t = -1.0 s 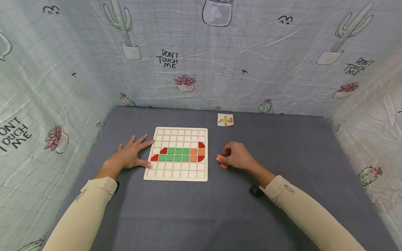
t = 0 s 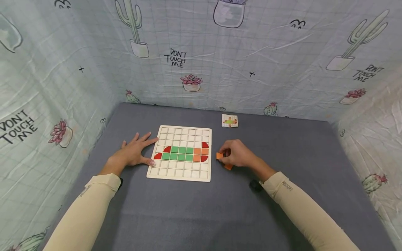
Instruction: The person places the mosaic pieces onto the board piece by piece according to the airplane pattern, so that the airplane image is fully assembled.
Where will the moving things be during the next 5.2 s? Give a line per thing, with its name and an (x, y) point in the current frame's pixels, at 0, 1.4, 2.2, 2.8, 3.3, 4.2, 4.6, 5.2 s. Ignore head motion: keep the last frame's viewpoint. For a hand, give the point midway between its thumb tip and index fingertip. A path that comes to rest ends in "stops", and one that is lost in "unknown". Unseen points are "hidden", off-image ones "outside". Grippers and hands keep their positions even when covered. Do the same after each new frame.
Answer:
orange square tile: (219, 156) (195, 148) (189, 145) (186, 144) stops
right hand: (218, 158) (193, 150) (188, 147) (184, 146) (182, 146) (181, 146) (180, 147) (190, 140)

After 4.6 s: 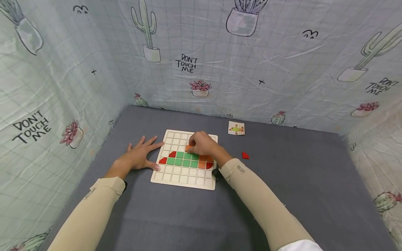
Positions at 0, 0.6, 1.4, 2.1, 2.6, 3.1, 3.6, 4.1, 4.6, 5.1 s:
red quarter-circle tile: hidden hidden (237, 168) (236, 166) (235, 165) (235, 163) (226, 158) (214, 153) (207, 148) (202, 146)
right hand: (186, 151) (196, 144) (241, 163) (238, 167) (234, 167) (236, 166) (227, 161) (214, 155) (207, 151) (203, 148)

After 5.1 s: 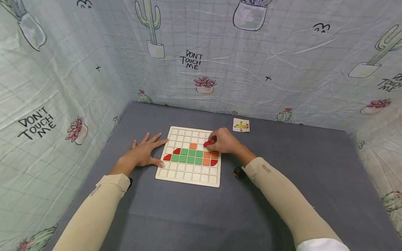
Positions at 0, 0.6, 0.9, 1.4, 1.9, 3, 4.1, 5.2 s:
red quarter-circle tile: (207, 144) (202, 141) (200, 141) (197, 140) stops
right hand: (207, 146) (202, 144) (200, 143) (197, 142) (195, 141) (194, 138) (238, 174) (238, 175)

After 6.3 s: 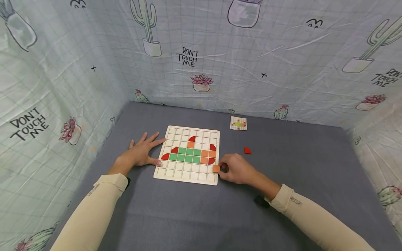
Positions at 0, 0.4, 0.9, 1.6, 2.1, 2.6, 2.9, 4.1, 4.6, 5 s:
orange square tile: (216, 169) (210, 169) (202, 169) (193, 167) (189, 167) stops
right hand: (219, 171) (212, 171) (205, 171) (196, 169) (192, 169) (191, 170) (189, 168) (248, 151) (246, 153) (249, 149)

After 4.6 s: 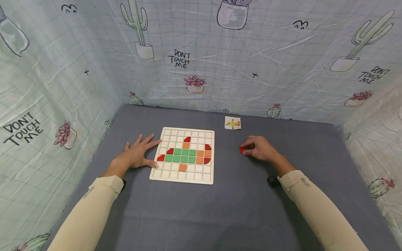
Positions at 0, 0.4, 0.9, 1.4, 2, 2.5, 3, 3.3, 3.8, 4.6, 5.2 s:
red quarter-circle tile: (242, 150) (242, 147) (243, 148) (240, 150) (232, 155) (223, 161) (210, 167) (198, 171) (180, 177) (180, 173) (182, 174)
right hand: (240, 151) (243, 147) (244, 150) (241, 153) (233, 158) (223, 164) (211, 171) (200, 175) (182, 180) stops

